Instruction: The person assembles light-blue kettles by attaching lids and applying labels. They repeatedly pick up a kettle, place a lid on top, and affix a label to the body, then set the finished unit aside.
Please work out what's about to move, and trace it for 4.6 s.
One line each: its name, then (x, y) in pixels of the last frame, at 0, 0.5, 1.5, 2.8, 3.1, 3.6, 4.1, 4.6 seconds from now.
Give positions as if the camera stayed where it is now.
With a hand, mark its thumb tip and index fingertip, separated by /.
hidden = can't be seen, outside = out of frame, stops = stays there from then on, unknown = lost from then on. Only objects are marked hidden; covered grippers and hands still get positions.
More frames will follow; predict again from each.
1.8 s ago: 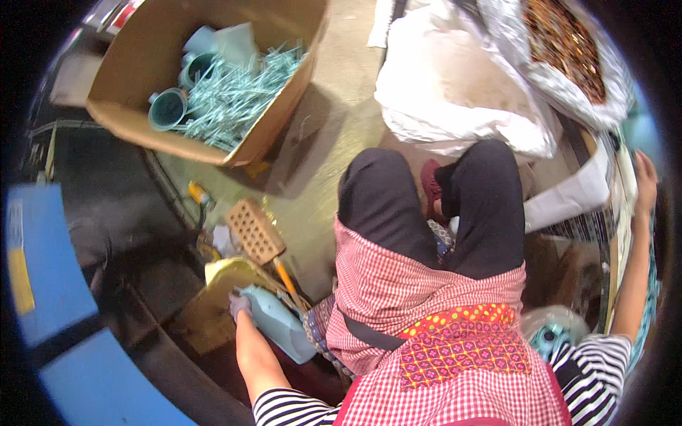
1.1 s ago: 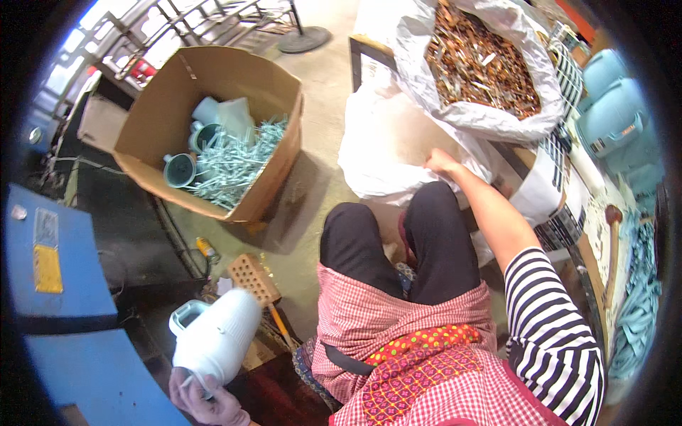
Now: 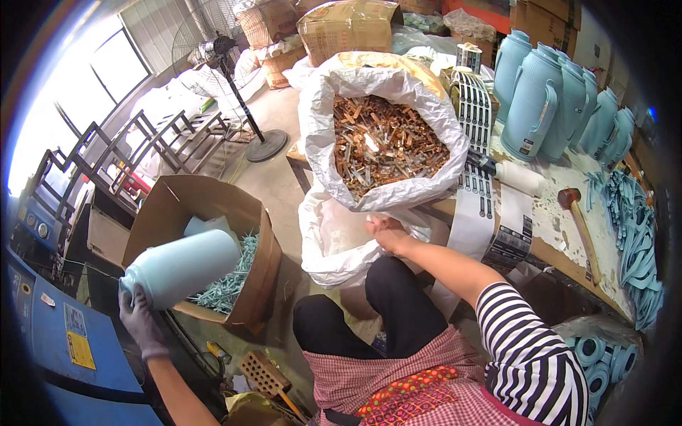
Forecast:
light-blue kettle body: (183, 268) (327, 355) (337, 347) (363, 335) (367, 333) (387, 362) (384, 353) (377, 358)
translucent sealing ring: (377, 220) (346, 300) hidden hidden hidden hidden hidden hidden
small copper nameplate: hidden hidden hidden hidden hidden hidden (353, 251) (352, 330)
left hand: (135, 288)/(131, 286) (344, 381)/(308, 337) (241, 396)/(257, 335) (370, 388)/(342, 363) (371, 384)/(347, 361) (349, 356)/(345, 345) (345, 335)/(343, 320) (341, 321)/(348, 312)
right hand: (374, 229)/(370, 226) (364, 325)/(371, 306) (392, 175)/(387, 170) (365, 374)/(365, 368) (372, 379)/(371, 371) (378, 178)/(373, 175) (362, 253)/(361, 250) (367, 327)/(367, 321)

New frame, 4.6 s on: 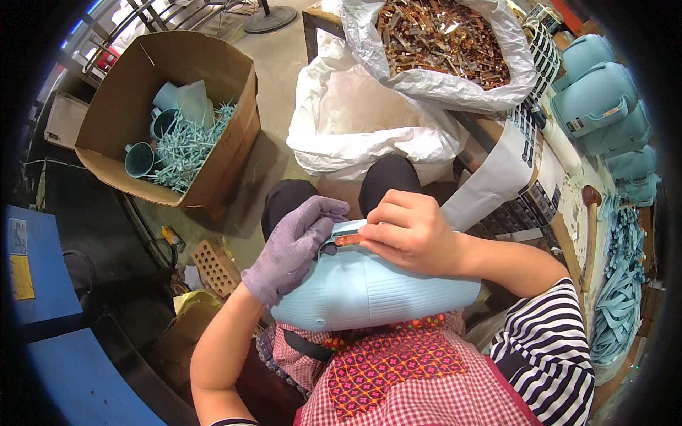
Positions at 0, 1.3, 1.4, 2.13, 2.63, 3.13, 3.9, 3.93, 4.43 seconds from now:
light-blue kettle body: (371, 285) (516, 226) (517, 226) (381, 223) (354, 242) (355, 233) (358, 227) (358, 227) (358, 237)
wooden-handled mallet: (591, 229) (582, 191) (570, 190) (586, 209) (588, 236) stops
small copper nameplate: (347, 241) (537, 180) (536, 176) hidden hidden hidden hidden hidden hidden
narrow black brand sticker: hidden hidden hidden hidden (511, 149) (471, 165) (356, 212) (356, 212) (355, 223)
left hand: (334, 224)/(343, 213) (471, 141)/(468, 147) (473, 141)/(470, 146) (313, 88)/(309, 101) (327, 139)/(315, 157) (307, 166)/(302, 152) (346, 213)/(319, 162) (346, 215)/(319, 163) (342, 143)/(321, 132)
right hand: (367, 241)/(371, 233) (567, 201)/(576, 176) (553, 203)/(558, 173) (583, 210)/(591, 190) (512, 139)/(514, 134) (451, 194)/(453, 193) (369, 210)/(369, 212) (369, 209)/(370, 212) (379, 207)/(386, 176)

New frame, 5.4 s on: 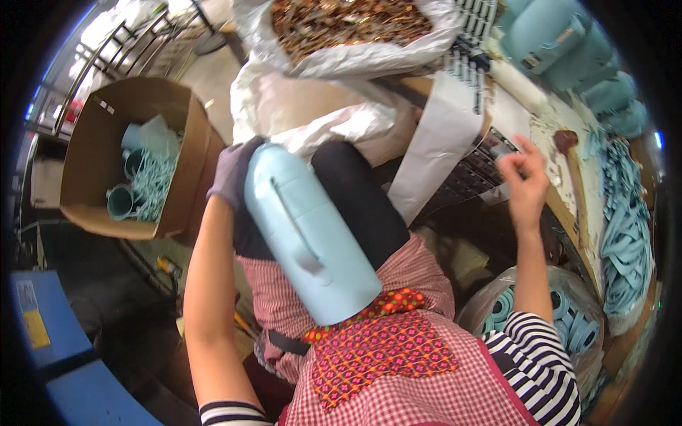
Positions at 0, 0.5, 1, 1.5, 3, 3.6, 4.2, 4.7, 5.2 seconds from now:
light-blue kettle body: (309, 234) (319, 230) (314, 232) (253, 237) (322, 224) (313, 210) (307, 207) (325, 235) (306, 274)
small copper nameplate: hidden hidden hidden (205, 247) (253, 318) (237, 288) hidden hidden hidden
rectangular barcode label: (501, 155) (355, 295) (350, 296) (286, 312) (400, 276) (383, 239) hidden hidden hidden
round light-blue base lid: hidden hidden hidden hidden (482, 214) (464, 188) (413, 228) hidden hidden
light-blue U-shaped carry handle: hidden hidden hidden hidden hidden hidden hidden (598, 145) outside
left hand: (257, 148)/(264, 144) (268, 143)/(273, 140) (275, 138)/(269, 148) (206, 142)/(223, 145) (176, 237)/(178, 214) (185, 232)/(187, 208) (151, 213)/(148, 178) (281, 318)/(244, 281) (292, 65)/(287, 54)
right hand: (500, 160)/(505, 161) (352, 282)/(356, 281) (342, 285)/(352, 240) (542, 301)/(537, 303) (475, 266)/(483, 221) (510, 234)/(483, 178) (433, 191)/(418, 194) (594, 150)/(590, 153) (291, 205)/(287, 185)

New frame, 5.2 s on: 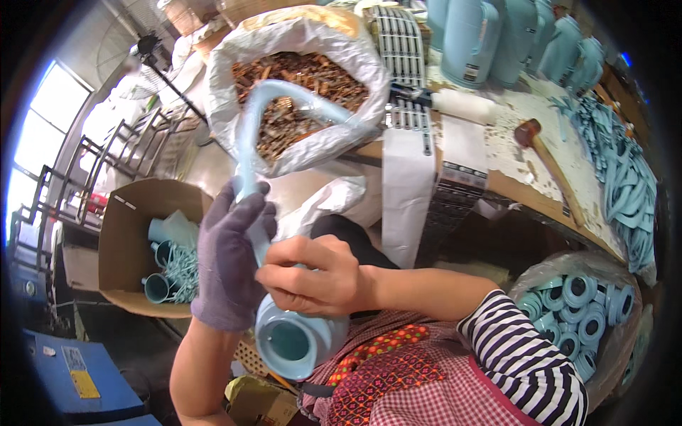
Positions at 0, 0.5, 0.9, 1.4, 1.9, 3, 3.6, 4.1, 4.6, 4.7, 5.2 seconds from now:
light-blue kettle body: (300, 328) (299, 314) (274, 318) (206, 329) (486, 135) hidden hidden hidden hidden hidden hidden
light-blue U-shaped carry handle: (266, 96) (224, 182) (266, 211) (294, 215) (483, 63) hidden hidden hidden hidden hidden hidden
wooden stick with orange tip: hidden hidden hidden hidden hidden (324, 399) (326, 407) outside outside outside outside
left hand: (252, 191)/(250, 176) (216, 270)/(208, 238) (243, 283)/(252, 257) (279, 299)/(279, 295) (223, 278)/(218, 269) (341, 423)/outside (336, 418)/(341, 414) outside outside outside outside
right hand: (273, 285)/(262, 276) (295, 258)/(304, 273) (316, 262)/(315, 279) (371, 235)/(332, 274) (457, 167)/(462, 153) outside (225, 396)/(219, 392) (246, 362)/(250, 355) (250, 354)/(256, 342) stops

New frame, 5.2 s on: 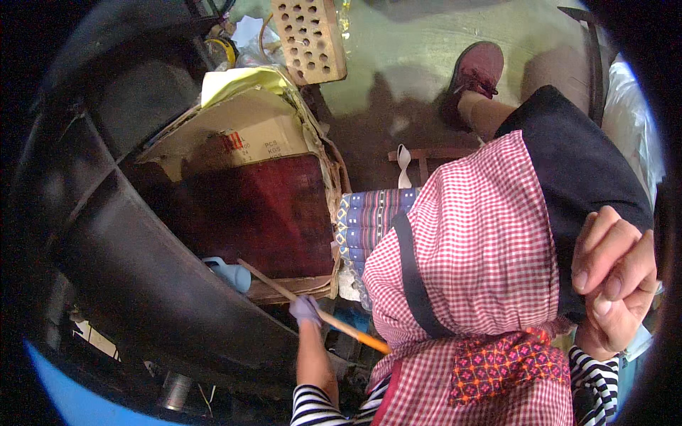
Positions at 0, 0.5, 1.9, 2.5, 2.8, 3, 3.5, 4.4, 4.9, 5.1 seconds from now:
light-blue kettle body: (228, 276) (228, 276) (560, 247) (549, 273) (549, 242) (573, 192) (519, 146) (614, 328) (624, 325) (612, 325)
wooden stick with orange tip: (311, 309) (318, 316) outside hidden hidden hidden hidden hidden hidden hidden
left hand: (303, 294)/(302, 292) (305, 307)/(294, 309) outside (556, 398)/(588, 407) (532, 300)/(635, 260) outside/(316, 132) unknown
right hand: (594, 316)/(612, 294) (587, 249)/(595, 232) (605, 304)/(613, 288) (577, 324)/(598, 308) (583, 313)/(596, 300) (597, 277)/(594, 264) (576, 313)/(572, 296) unknown

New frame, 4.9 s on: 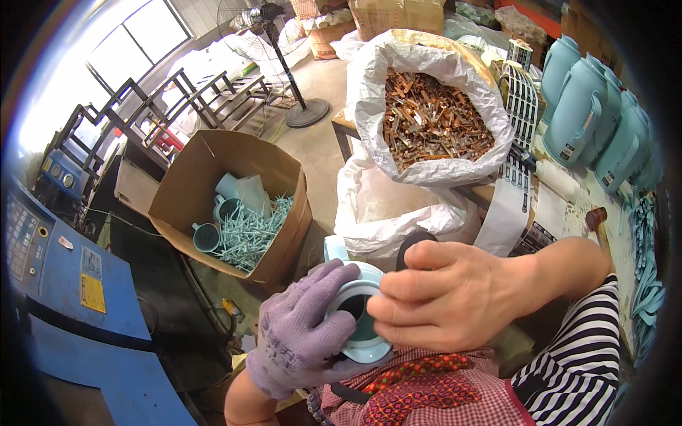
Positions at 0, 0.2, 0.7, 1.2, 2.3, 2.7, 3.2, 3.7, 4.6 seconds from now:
light-blue kettle body: (357, 309) (364, 317) (374, 319) (364, 326) (395, 329) (359, 309) (387, 293) (377, 303) (384, 304)
small copper nameplate: hidden hidden hidden hidden hidden hidden (427, 154) (374, 325) (371, 332)
left hand: (374, 349)/(356, 316) (377, 357)/(356, 327) (389, 349)/(382, 318) (371, 358)/(354, 327) (412, 321)/(411, 288) (374, 322)/(350, 287) (378, 323)/(367, 305) (370, 336)/(365, 329) (380, 354)/(361, 332)
right hand: (408, 335)/(399, 324) (422, 337)/(412, 327) (408, 340)/(417, 325) (429, 333)/(388, 308) (336, 260)/(355, 230) (406, 154)/(408, 158) (427, 152)/(432, 153) (382, 327)/(382, 321) (389, 342)/(381, 330)

